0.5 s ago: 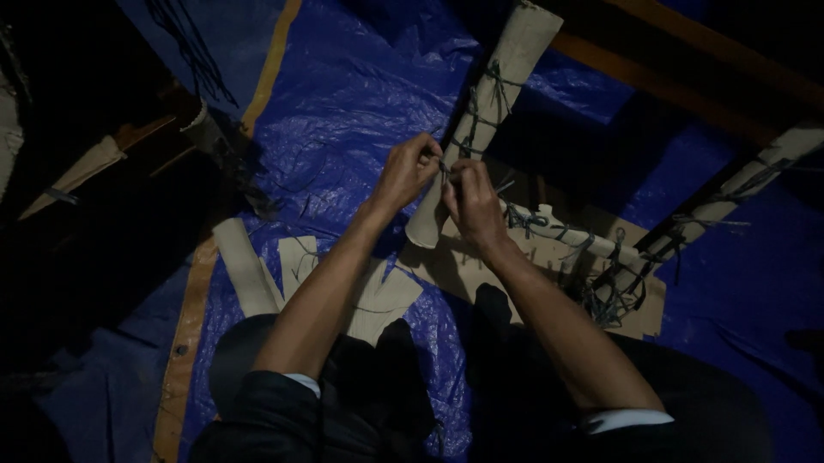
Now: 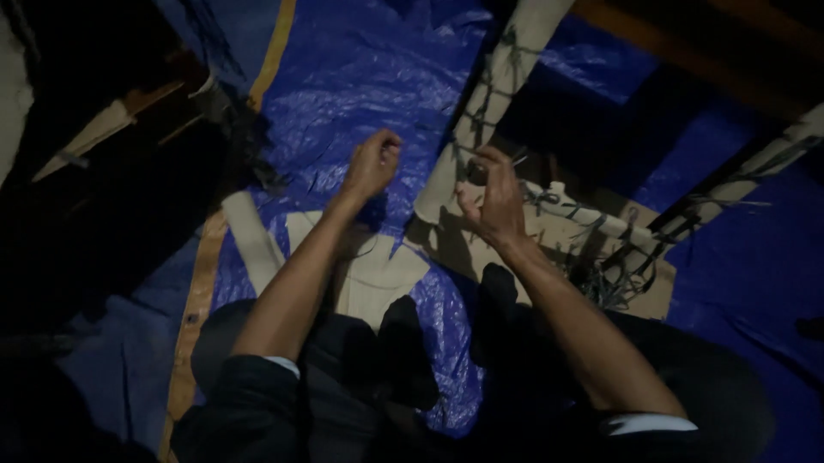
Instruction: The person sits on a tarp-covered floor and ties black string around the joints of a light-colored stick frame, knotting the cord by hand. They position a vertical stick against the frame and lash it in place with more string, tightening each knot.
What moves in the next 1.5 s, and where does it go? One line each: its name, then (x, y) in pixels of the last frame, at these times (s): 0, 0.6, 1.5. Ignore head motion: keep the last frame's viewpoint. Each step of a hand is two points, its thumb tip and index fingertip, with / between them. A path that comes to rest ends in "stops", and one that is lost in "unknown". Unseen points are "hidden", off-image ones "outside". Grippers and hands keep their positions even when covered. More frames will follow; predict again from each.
left hand: (391, 149)/(397, 143) (368, 279)/(362, 266) (353, 213)/(344, 192)
right hand: (455, 187)/(474, 160) (430, 192)/(438, 174) (410, 184)/(411, 175)

